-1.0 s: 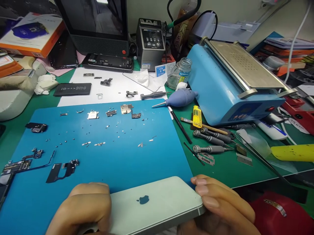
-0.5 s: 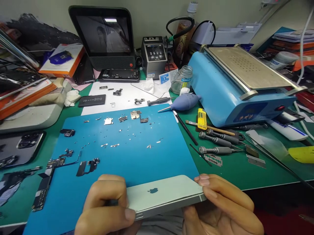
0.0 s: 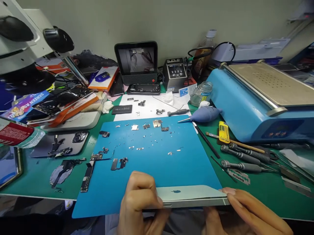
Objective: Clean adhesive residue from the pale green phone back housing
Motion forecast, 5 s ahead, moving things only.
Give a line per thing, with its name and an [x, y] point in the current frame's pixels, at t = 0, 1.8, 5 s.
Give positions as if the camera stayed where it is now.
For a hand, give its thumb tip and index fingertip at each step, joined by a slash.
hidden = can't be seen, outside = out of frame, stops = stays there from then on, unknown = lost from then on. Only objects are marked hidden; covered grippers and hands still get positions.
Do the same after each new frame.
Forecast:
pale green phone back housing: [183, 196] [181, 203] outside
left hand: [156, 188]/[155, 203] [155, 192]/[149, 214] unknown
right hand: [198, 186]/[221, 197] [210, 196]/[227, 206] unknown

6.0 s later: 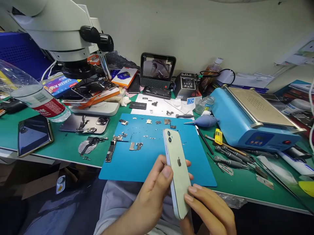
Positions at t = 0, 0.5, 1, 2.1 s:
pale green phone back housing: [177, 172] [178, 171] [183, 171] [177, 167]
left hand: [170, 160]/[183, 166] [180, 177]/[186, 179] [186, 183]/[187, 188] [178, 183]/[190, 176]

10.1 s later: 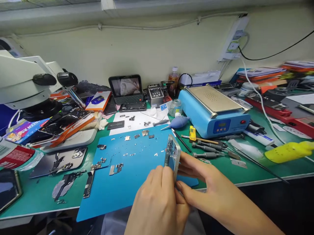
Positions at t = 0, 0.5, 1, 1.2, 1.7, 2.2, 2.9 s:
pale green phone back housing: [172, 160] [172, 160] [171, 163] [169, 163] [167, 166] [167, 165] [165, 164]
left hand: [164, 193]/[175, 193] [166, 185]/[176, 192] [169, 188]/[177, 197] [170, 188]/[175, 195] [167, 191]/[172, 193] [164, 191]/[171, 196] [162, 192]/[165, 196]
right hand: [174, 179]/[164, 146] [174, 182]/[160, 146] [172, 186]/[160, 144] [172, 185]/[161, 145] [172, 187]/[161, 146] [172, 188]/[163, 146] [169, 178]/[161, 147]

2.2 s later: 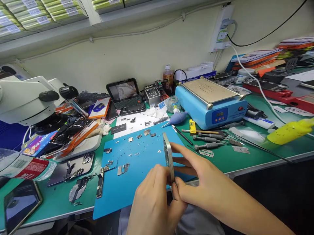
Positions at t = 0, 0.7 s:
right hand: [175, 179]/[164, 142] [170, 170]/[162, 143]

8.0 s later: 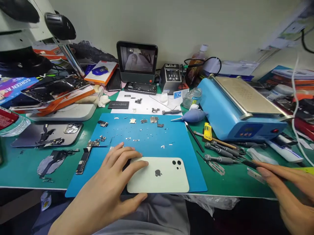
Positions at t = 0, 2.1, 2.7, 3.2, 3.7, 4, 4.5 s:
pale green phone back housing: [158, 174] [165, 170] [164, 170] [165, 170] [166, 170] [164, 172] [162, 174]
small dark scraper blade: [249, 164] [167, 153] [167, 153] hidden hidden hidden [164, 153]
left hand: [139, 185]/[146, 165] [170, 181]/[167, 148] [167, 183]/[165, 150] unknown

